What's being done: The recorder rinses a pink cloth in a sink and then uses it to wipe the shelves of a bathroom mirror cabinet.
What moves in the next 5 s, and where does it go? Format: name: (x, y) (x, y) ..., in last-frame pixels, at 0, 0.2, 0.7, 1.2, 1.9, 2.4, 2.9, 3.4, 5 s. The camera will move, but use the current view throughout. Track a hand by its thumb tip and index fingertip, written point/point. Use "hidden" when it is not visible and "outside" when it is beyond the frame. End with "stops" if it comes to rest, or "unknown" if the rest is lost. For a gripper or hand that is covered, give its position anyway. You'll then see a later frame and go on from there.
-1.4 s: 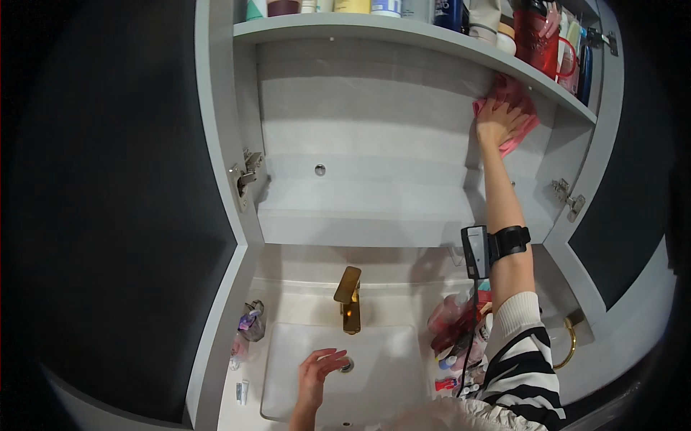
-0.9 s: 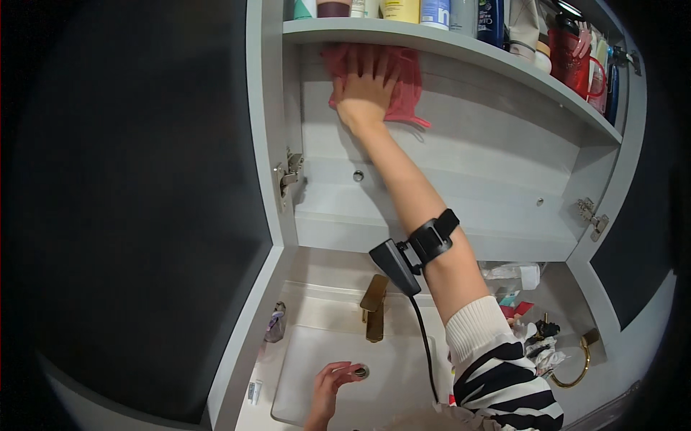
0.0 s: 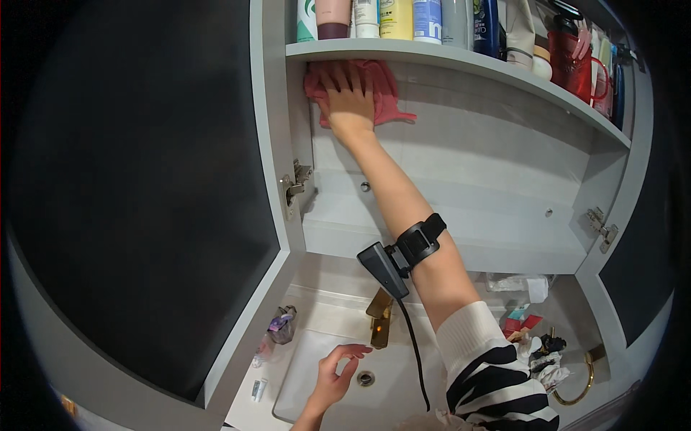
pink cloth: (353, 93) (354, 93) (351, 131) (423, 128) (447, 145) (513, 159) (450, 144) (490, 144) (581, 150)
left hand: (357, 360)/(362, 352) (357, 360)/(363, 352) (361, 367)/(368, 359) (352, 367)/(361, 362) (362, 374)/(371, 371) (351, 373)/(358, 370) (338, 369)/(347, 367) (321, 363)/(329, 360) (294, 361)/(302, 356)
right hand: (320, 100)/(323, 72) (320, 100)/(325, 71) (319, 155)/(321, 117) (397, 147)/(401, 112) (414, 164)/(424, 132) (492, 176)/(500, 146) (416, 159)/(425, 124) (465, 161)/(468, 127) (572, 163)/(583, 142)

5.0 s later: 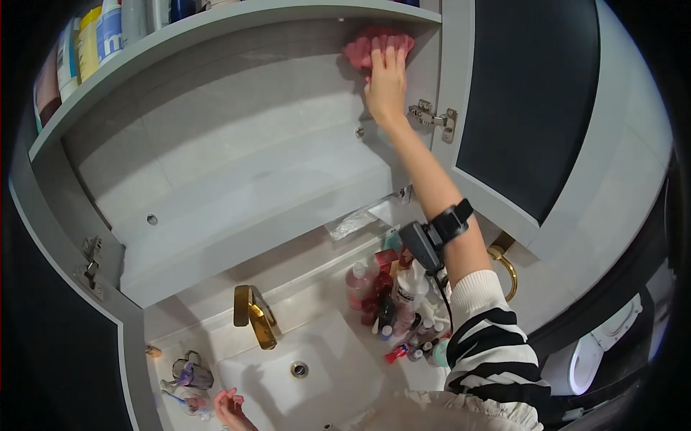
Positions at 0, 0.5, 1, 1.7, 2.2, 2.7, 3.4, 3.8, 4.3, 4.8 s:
pink cloth: (379, 51) (413, 48) (417, 46) (413, 65) (406, 80) (407, 123) (210, 212) (168, 242) (222, 327) (279, 402)
left hand: (222, 400)/(225, 391) (224, 405)/(225, 400) (222, 407)/(225, 400) (227, 403)/(230, 397) (234, 404)/(236, 396) (239, 403)/(244, 395) (251, 396)/(256, 386) (245, 411)/(247, 401) (242, 403)/(226, 387) (245, 411)/(242, 405)
right hand: (372, 70)/(378, 42) (405, 54)/(407, 40) (409, 57)/(416, 41) (406, 70)/(416, 51) (392, 82)/(402, 66) (394, 130)/(394, 127) (193, 232)/(205, 227) (160, 261)/(172, 253) (223, 294)/(216, 303) (292, 372)/(279, 368)

